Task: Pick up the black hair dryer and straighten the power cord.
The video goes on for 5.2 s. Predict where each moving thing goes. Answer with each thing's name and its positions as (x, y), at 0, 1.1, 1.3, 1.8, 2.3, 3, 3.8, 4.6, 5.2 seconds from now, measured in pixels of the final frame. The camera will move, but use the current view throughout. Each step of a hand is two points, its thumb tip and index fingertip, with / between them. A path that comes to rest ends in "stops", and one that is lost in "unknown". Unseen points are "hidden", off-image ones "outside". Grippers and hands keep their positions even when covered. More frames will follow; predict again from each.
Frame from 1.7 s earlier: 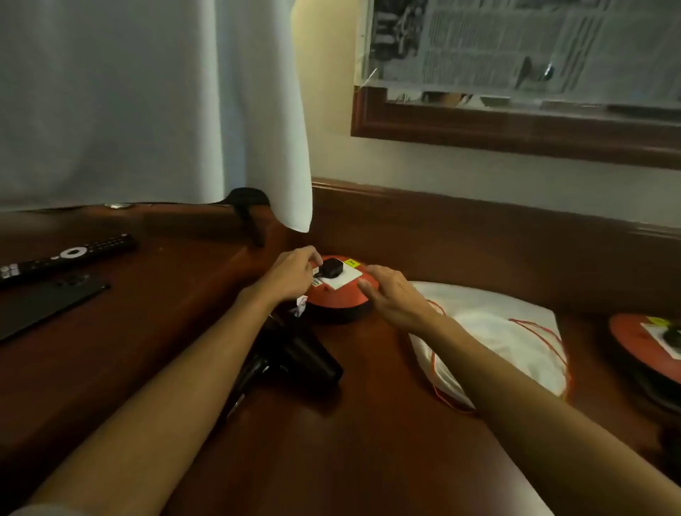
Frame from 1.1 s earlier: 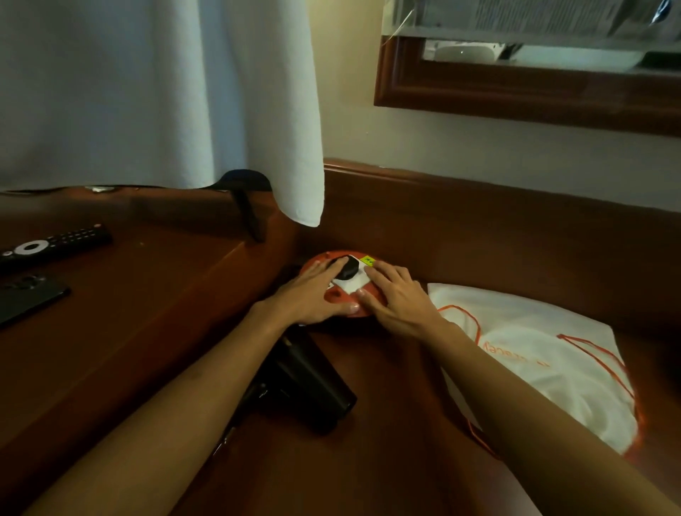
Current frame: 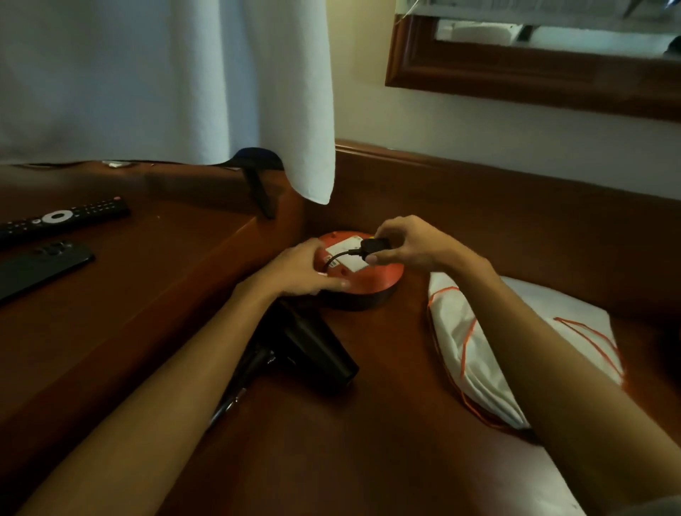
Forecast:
black hair dryer with power cord: (302, 343) (362, 301) (409, 235) (428, 234) (534, 214) (675, 170) outside (444, 317) outside
left hand: (350, 286)/(332, 244) (342, 362)/(321, 318) (421, 327)/(429, 300) (505, 477)/(484, 412) outside outside outside (393, 363)/(376, 340) (513, 444)/(491, 454)
right hand: (368, 259)/(374, 246) (412, 468)/(418, 493) (422, 458)/(417, 438) (480, 388)/(466, 371) (569, 329)/(554, 330) (634, 313)/(618, 300) (619, 286)/(611, 290) (536, 415)/(526, 400) outside

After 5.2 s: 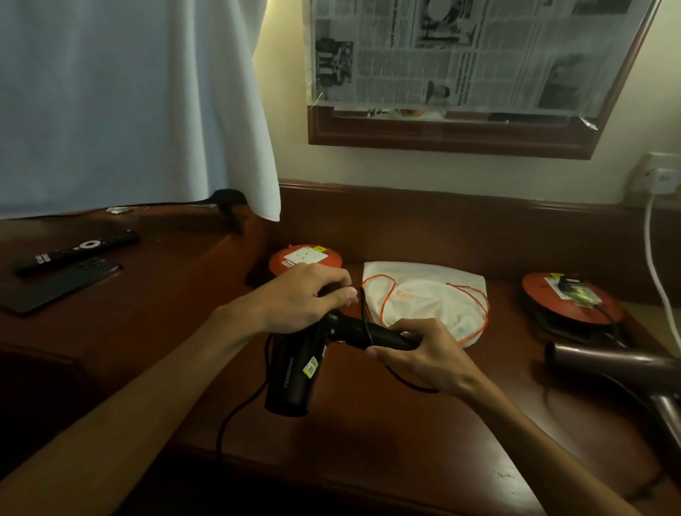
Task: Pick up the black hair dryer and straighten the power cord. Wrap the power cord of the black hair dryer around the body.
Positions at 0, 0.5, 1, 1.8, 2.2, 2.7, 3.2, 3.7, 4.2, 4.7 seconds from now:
black hair dryer with power cord: (312, 346) (322, 351) (325, 375) (366, 271) (348, 244) (308, 314) (295, 391) (304, 403) (305, 402) (291, 350)
left hand: (356, 291)/(353, 304) (371, 319)/(367, 316) (360, 352)/(374, 346) (349, 233)/(358, 233) (321, 210)/(338, 229) (291, 259)/(310, 262) (334, 349)/(342, 348) (348, 353)/(343, 343) (354, 369)/(353, 326) (339, 327)/(333, 299)
right hand: (368, 348)/(382, 348) (376, 356)/(401, 349) (384, 371)/(401, 348) (305, 372)/(318, 357) (345, 323)/(346, 347) (405, 290)/(412, 299) (348, 307)/(356, 312) (362, 306)/(378, 317) (371, 293)/(385, 306) (403, 279)/(409, 290)

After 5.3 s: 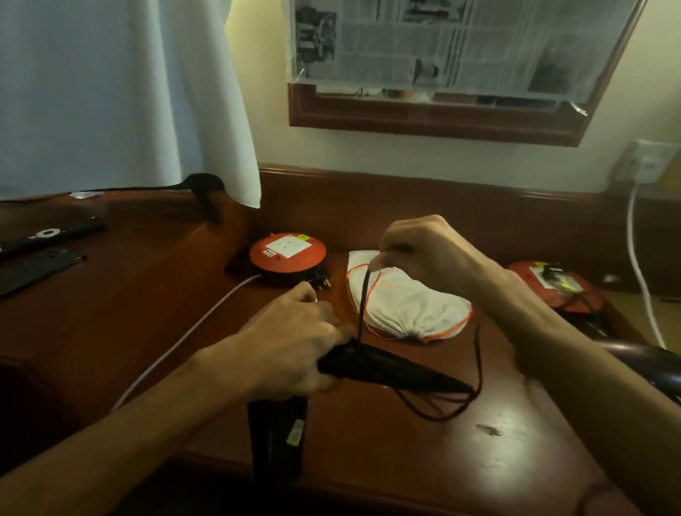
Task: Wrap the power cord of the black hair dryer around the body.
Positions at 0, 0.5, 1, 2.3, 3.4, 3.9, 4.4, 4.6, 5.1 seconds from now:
black hair dryer with power cord: (285, 406) (288, 337) (261, 346) (271, 401) (251, 383) (261, 434) (256, 427) (254, 414) (269, 392)
left hand: (357, 373)/(359, 332) (333, 287)/(307, 234) (315, 310)/(304, 263) (334, 365)/(344, 302) (292, 334)/(289, 310) (333, 379)/(317, 346) (325, 367)/(326, 324) (311, 358)/(312, 315) (297, 326)/(304, 324)
right hand: (372, 262)/(385, 265) (324, 317)/(339, 344) (342, 330)/(338, 339) (364, 342)/(387, 334) (316, 419)/(325, 411) (331, 319)/(350, 315) (328, 340)/(338, 353) (308, 379)/(304, 393) (295, 366)/(301, 383)

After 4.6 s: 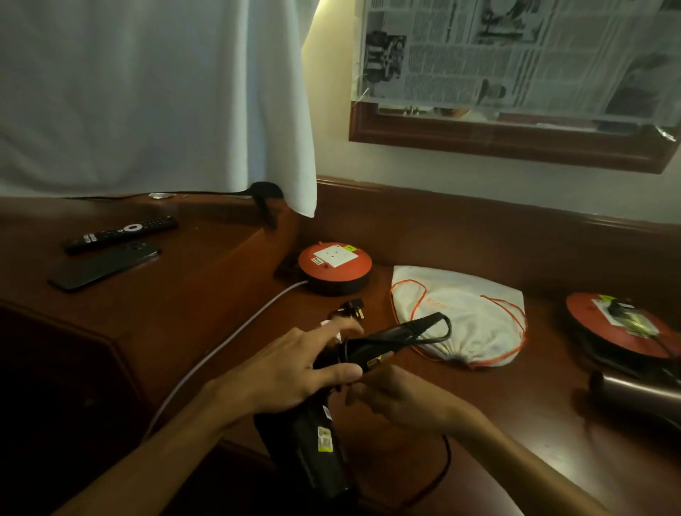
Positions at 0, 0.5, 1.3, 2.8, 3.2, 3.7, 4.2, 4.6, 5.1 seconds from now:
black hair dryer with power cord: (306, 417) (320, 398) (326, 450) (293, 412) (277, 365) (287, 386) (317, 385) (294, 387) (301, 388)
left hand: (366, 369)/(366, 327) (352, 336)/(355, 334) (391, 414)/(370, 388) (343, 361)/(337, 356) (314, 305)/(306, 305) (327, 327)/(319, 322) (363, 321)/(352, 315) (342, 326)/(336, 315) (355, 345)/(343, 325)
right hand: (356, 390)/(351, 403) (348, 375)/(351, 393) (383, 368)/(378, 373) (363, 432)/(350, 425) (430, 383)/(404, 373) (449, 382)/(446, 386) (372, 353)/(379, 334) (370, 356)/(381, 373) (393, 373)/(395, 396)

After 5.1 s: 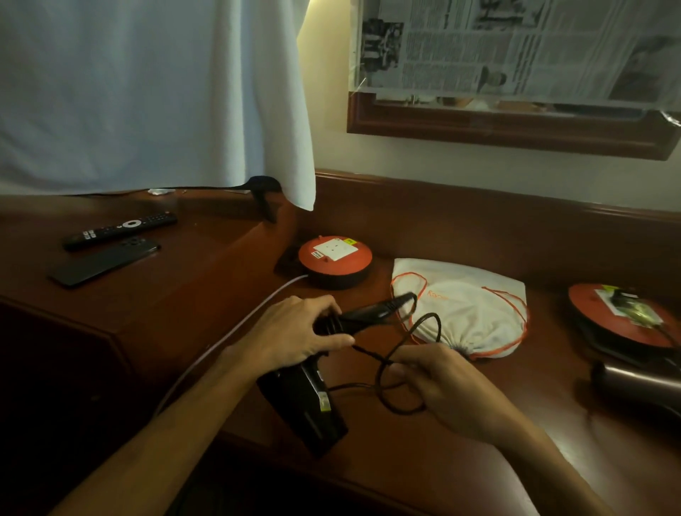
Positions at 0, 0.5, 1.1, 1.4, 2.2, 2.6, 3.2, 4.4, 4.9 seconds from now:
black hair dryer with power cord: (300, 381) (316, 414) (281, 405) (273, 421) (280, 407) (278, 419) (300, 381) (313, 421) (302, 425)
left hand: (354, 338)/(342, 318) (390, 367)/(368, 348) (369, 376)/(359, 371) (367, 403)/(359, 389) (370, 381)/(357, 375) (383, 383)/(382, 378) (362, 323)/(352, 318) (390, 374)/(364, 362) (391, 381)/(377, 364)
right hand: (391, 364)/(393, 388) (381, 314)/(389, 347) (419, 296)/(422, 309) (481, 282)/(474, 287) (360, 368)/(363, 363) (400, 331)/(406, 342) (369, 382)/(368, 398) (391, 343)/(391, 357) (374, 362)/(363, 341)

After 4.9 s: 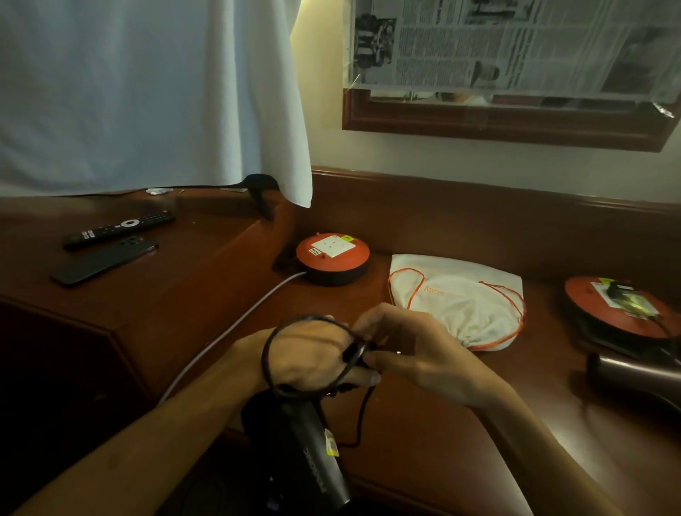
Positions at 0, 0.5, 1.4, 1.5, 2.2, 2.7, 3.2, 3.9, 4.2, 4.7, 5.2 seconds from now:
black hair dryer with power cord: (298, 417) (308, 423) (248, 396) (251, 395) (239, 403) (273, 420) (304, 468) (299, 450) (309, 447) (308, 475) (299, 443)
left hand: (385, 373)/(371, 357) (387, 382)/(361, 362) (320, 355)/(287, 339) (325, 347)/(294, 332) (314, 355)/(292, 333) (349, 378)/(321, 360) (381, 431)/(361, 396) (388, 421)/(375, 400) (427, 415)/(410, 380) (433, 485)/(462, 354) (408, 423)/(417, 379)
right hand: (368, 354)/(357, 334) (402, 350)/(403, 312) (419, 480)/(436, 489) (389, 434)/(415, 384) (448, 415)/(435, 425) (366, 440)/(372, 409) (378, 407)/(383, 430) (368, 389)/(396, 377) (403, 359)/(429, 344) (408, 392)/(419, 401) (414, 394)/(416, 396)

